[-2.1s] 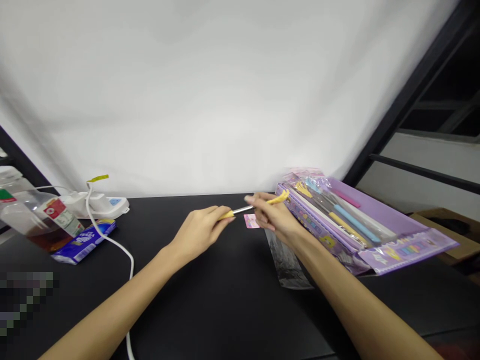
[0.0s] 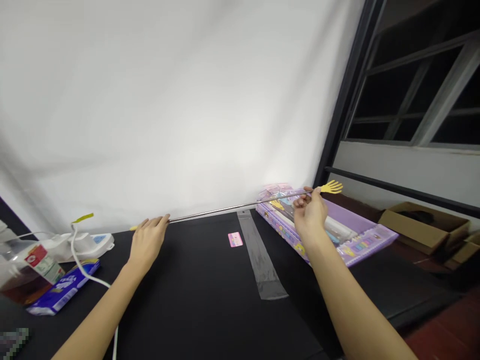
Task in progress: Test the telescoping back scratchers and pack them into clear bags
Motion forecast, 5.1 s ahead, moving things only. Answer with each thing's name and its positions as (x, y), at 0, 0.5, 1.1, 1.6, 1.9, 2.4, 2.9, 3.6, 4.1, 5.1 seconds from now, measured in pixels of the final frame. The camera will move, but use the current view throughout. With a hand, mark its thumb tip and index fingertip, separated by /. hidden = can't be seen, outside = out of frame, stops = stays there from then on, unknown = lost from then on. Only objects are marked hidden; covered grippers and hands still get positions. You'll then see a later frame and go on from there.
yellow telescoping back scratcher: (237, 208) (234, 207) (233, 204) (209, 215) (211, 217) (228, 201) (230, 204) (234, 203) (216, 213) (208, 245)
left hand: (165, 225)/(168, 220) (167, 219)/(170, 218) (176, 214)/(178, 217) (209, 216)/(209, 221) (215, 220)/(215, 214) (175, 216)/(175, 219) (179, 215)/(179, 218) (173, 216)/(175, 220) (197, 219)/(194, 222) (219, 249)/(215, 254)
right hand: (321, 180)/(307, 190) (325, 180)/(314, 192) (300, 183)/(302, 192) (224, 213)/(229, 216) (224, 213)/(228, 215) (288, 179)/(289, 190) (294, 181)/(291, 193) (302, 177)/(299, 188) (250, 196)/(255, 205) (250, 234)/(256, 214)

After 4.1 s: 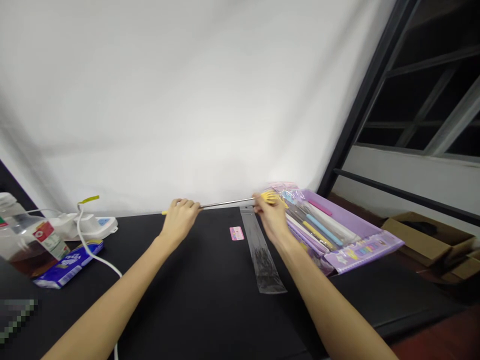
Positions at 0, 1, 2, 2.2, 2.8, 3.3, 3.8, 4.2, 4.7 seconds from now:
yellow telescoping back scratcher: (221, 205) (210, 235) (208, 230) (210, 227) (210, 224) (212, 222) (230, 211) (242, 206) (247, 207)
clear plastic bag: (259, 250) (263, 249) (255, 185) (258, 184) (270, 190) (269, 194) (286, 197) (258, 202) (256, 202)
left hand: (200, 209)/(197, 213) (222, 241)/(216, 245) (223, 231)/(219, 235) (221, 227)/(219, 231) (222, 225)/(218, 233) (222, 222)/(220, 225) (223, 221)/(218, 221) (222, 214)/(218, 204) (226, 221)/(223, 211)
right hand: (256, 191)/(261, 200) (253, 229)/(259, 210) (254, 195)/(256, 199) (256, 194)/(258, 197) (249, 202)/(248, 206) (248, 203)/(245, 207) (252, 198)/(254, 199) (240, 204)/(239, 206) (238, 206)/(234, 208)

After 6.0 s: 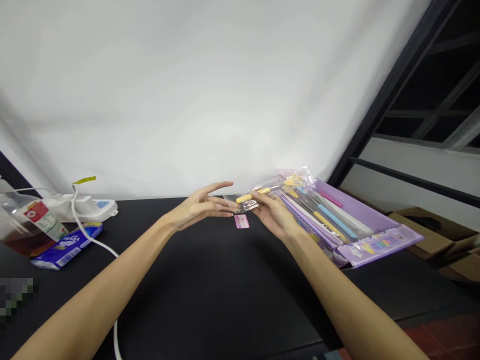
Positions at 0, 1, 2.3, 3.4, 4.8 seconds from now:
yellow telescoping back scratcher: (266, 190) (249, 184) (215, 219) (203, 249) (199, 258)
clear plastic bag: (271, 188) (252, 182) (217, 225) (198, 260) (194, 267)
small pink label: (241, 221) (241, 221) (241, 221) (253, 211) (247, 203)
left hand: (227, 205)/(234, 184) (235, 200)/(231, 203) (218, 191)/(188, 161) (232, 224)/(230, 206) (231, 227)/(241, 198)
right hand: (253, 191)/(254, 192) (235, 216)/(234, 203) (237, 211)/(244, 214) (251, 219)/(250, 212) (252, 207)/(247, 205)

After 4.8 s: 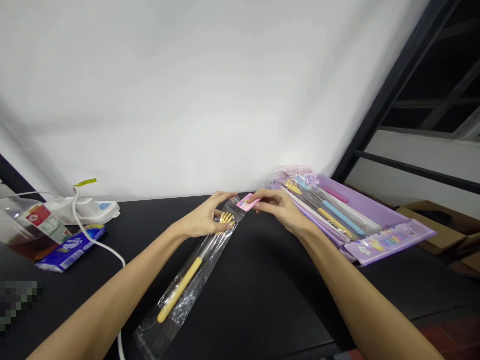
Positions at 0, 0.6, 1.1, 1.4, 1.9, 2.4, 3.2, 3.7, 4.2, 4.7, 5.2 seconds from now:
small pink label: (248, 202) (253, 197) (258, 190) (250, 228) (252, 210) (256, 201) (253, 204) (250, 201) (247, 204) stops
left hand: (233, 226)/(242, 196) (238, 226)/(242, 188) (236, 227)/(237, 209) (233, 228)/(247, 197) (235, 229)/(246, 191) (236, 230)/(247, 195) (238, 232)/(251, 210) (238, 228)/(246, 203) (237, 226)/(241, 197) stops
right hand: (254, 205)/(249, 203) (251, 200)/(250, 184) (258, 189)/(259, 182) (246, 225)/(244, 221) (248, 206)/(246, 206) (252, 194)/(254, 192) (249, 199)/(254, 190) (252, 201)/(250, 201) (251, 199)/(245, 197) (252, 198)/(250, 201) (246, 206)/(243, 206)

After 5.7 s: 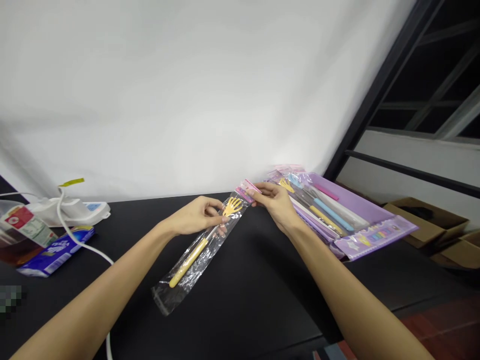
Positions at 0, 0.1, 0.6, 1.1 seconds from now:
yellow telescoping back scratcher: (208, 239) (210, 235) (220, 213) (224, 204)
clear plastic bag: (205, 246) (208, 242) (221, 213) (227, 202)
small pink label: (248, 191) (247, 186) (202, 156) (228, 149)
left hand: (233, 220)/(230, 222) (234, 216)/(230, 217) (225, 189)/(216, 186) (234, 196)/(227, 185)
right hand: (247, 192)/(247, 189) (243, 197)/(242, 190) (226, 227)/(226, 228) (225, 229)/(223, 226)

